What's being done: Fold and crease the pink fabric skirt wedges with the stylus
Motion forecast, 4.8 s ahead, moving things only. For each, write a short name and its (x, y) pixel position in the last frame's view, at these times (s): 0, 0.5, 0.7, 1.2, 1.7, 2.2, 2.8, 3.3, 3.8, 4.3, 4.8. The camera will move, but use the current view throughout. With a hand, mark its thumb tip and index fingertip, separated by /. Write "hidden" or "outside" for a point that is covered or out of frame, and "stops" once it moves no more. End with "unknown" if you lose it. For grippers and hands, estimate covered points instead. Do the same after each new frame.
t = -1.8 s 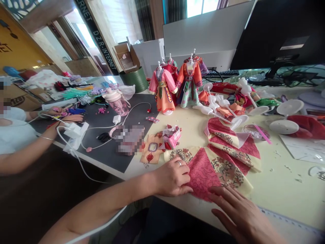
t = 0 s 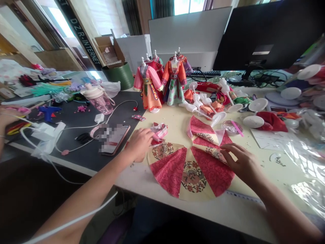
pink and cream paneled fabric skirt: (196, 159) (199, 158) (197, 160) (199, 157) (200, 153) (198, 152) (198, 154) (199, 156) (197, 158) stops
left hand: (152, 136)/(156, 135) (196, 181)/(196, 165) (193, 181)/(195, 168) (192, 184)/(196, 168) (193, 182)/(192, 165) (194, 184)/(192, 166) (196, 185)/(193, 167) (187, 185)/(189, 168) (163, 169)/(168, 159) (162, 172)/(166, 162) (183, 143)/(187, 140)
right hand: (223, 151)/(220, 149) (219, 137)/(217, 138) (203, 129)/(205, 128) (195, 112)/(194, 113) (199, 132)/(197, 130) (199, 134)/(197, 132) (209, 181)/(202, 172) (225, 184)/(217, 170) (231, 177)/(227, 165) (224, 165)/(220, 155) (216, 179)/(211, 170)

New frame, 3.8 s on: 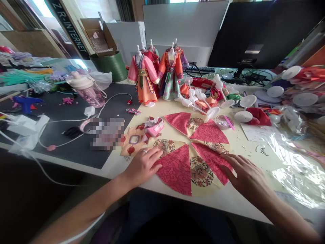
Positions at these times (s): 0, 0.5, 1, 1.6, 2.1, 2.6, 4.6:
left hand: (160, 161)/(164, 152) (159, 165)/(163, 155) (180, 136)/(183, 133) (185, 127)/(181, 124) (211, 147)/(210, 138) (211, 148)/(209, 138) (210, 135)/(215, 131)
right hand: (223, 167)/(220, 157) (217, 156)/(214, 148) (210, 169)/(205, 161) (213, 163)/(207, 158) (214, 128)/(215, 130) (213, 131)/(214, 126) (211, 131)/(211, 125)

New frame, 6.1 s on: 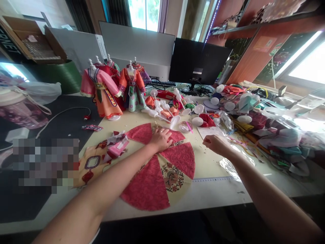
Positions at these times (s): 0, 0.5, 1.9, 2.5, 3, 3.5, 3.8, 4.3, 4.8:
pink and cream paneled fabric skirt: (159, 161) (155, 158) (153, 165) (154, 164) (156, 166) (154, 159) (152, 157) (150, 150) (149, 149)
left hand: (172, 139)/(172, 135) (155, 130)/(157, 126) (169, 198)/(179, 187) (167, 197)/(178, 184) (156, 176)/(162, 165) (148, 148)/(153, 144) (154, 146)/(154, 139) (150, 146)/(151, 144) (146, 148)/(150, 145)
right hand: (207, 142)/(206, 145) (206, 143)/(203, 142) (171, 201)/(170, 202) (202, 156)/(200, 157) (203, 150)/(199, 150) (197, 151)/(191, 146) (169, 156)/(166, 149) (168, 153)/(166, 152) (201, 129)/(200, 130)

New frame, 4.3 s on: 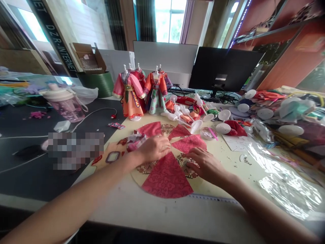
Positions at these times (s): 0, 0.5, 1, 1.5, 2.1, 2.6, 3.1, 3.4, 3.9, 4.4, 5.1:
pink stylus: (213, 134) (213, 134) (213, 133) (237, 128) (241, 140) (237, 141) (237, 141) (239, 140) (170, 157) (162, 166) (160, 171)
left hand: (169, 148)/(170, 146) (166, 149)/(169, 146) (164, 150)/(169, 148) (166, 152)/(170, 150) (166, 153)/(169, 152) (166, 152)/(169, 151) (166, 151)/(168, 151) (153, 149)/(153, 152) (139, 160)/(141, 162) (144, 168)/(141, 169) (141, 166)/(141, 168)
right hand: (189, 159)/(186, 157) (231, 135)/(228, 137) (214, 134)/(216, 136) (235, 128)/(231, 125) (239, 138)/(239, 140) (236, 139)/(234, 142) (237, 138)/(236, 140) (237, 137)/(239, 139) (169, 155)/(167, 157) (160, 164)/(159, 168) (157, 169)/(156, 171)

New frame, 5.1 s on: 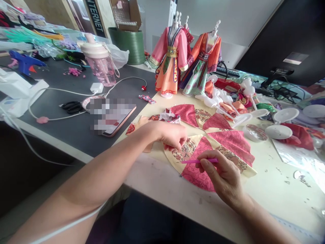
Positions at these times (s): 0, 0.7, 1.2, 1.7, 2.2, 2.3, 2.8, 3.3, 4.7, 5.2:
pink stylus: (200, 161) (197, 163) (197, 162) (198, 165) (203, 166) (207, 165) (213, 164) (210, 166) (206, 141) (206, 139)
left hand: (177, 149)/(176, 152) (178, 151)/(177, 153) (179, 151)/(178, 152) (173, 159)/(174, 161) (173, 158)/(173, 161) (173, 157)/(173, 161) (172, 157)/(172, 162) (180, 154)/(182, 159) (208, 152)/(204, 155) (207, 150)/(204, 154)
right hand: (202, 160)/(199, 161) (200, 163)/(196, 162) (199, 164)/(197, 164) (200, 166)/(198, 167) (205, 166)/(202, 167) (209, 165)/(206, 166) (214, 166)/(211, 165) (211, 167)/(209, 168) (205, 154)/(201, 148) (204, 154)/(201, 148)

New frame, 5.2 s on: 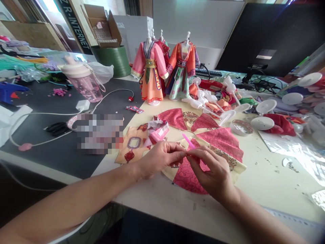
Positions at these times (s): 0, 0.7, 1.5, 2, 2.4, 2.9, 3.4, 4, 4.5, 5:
pink stylus: (190, 143) (197, 147) (206, 158) (206, 159) (207, 161) (201, 176) (187, 181) (192, 166) stops
left hand: (191, 154)/(191, 157) (187, 149)/(188, 153) (181, 143)/(181, 150) (181, 143)/(180, 150) (183, 143)/(181, 150) (172, 135)/(176, 137) (167, 132)/(171, 133) (169, 134)/(172, 135) (169, 137)/(171, 141) (170, 143)/(174, 145)
right hand: (191, 158)/(186, 153) (197, 153)/(191, 146) (209, 165)/(203, 159) (209, 165)/(203, 160) (209, 165)/(203, 160) (206, 179)/(195, 177) (190, 184)/(181, 182) (194, 171)/(184, 165) (198, 170)/(189, 166) (197, 170)/(188, 167)

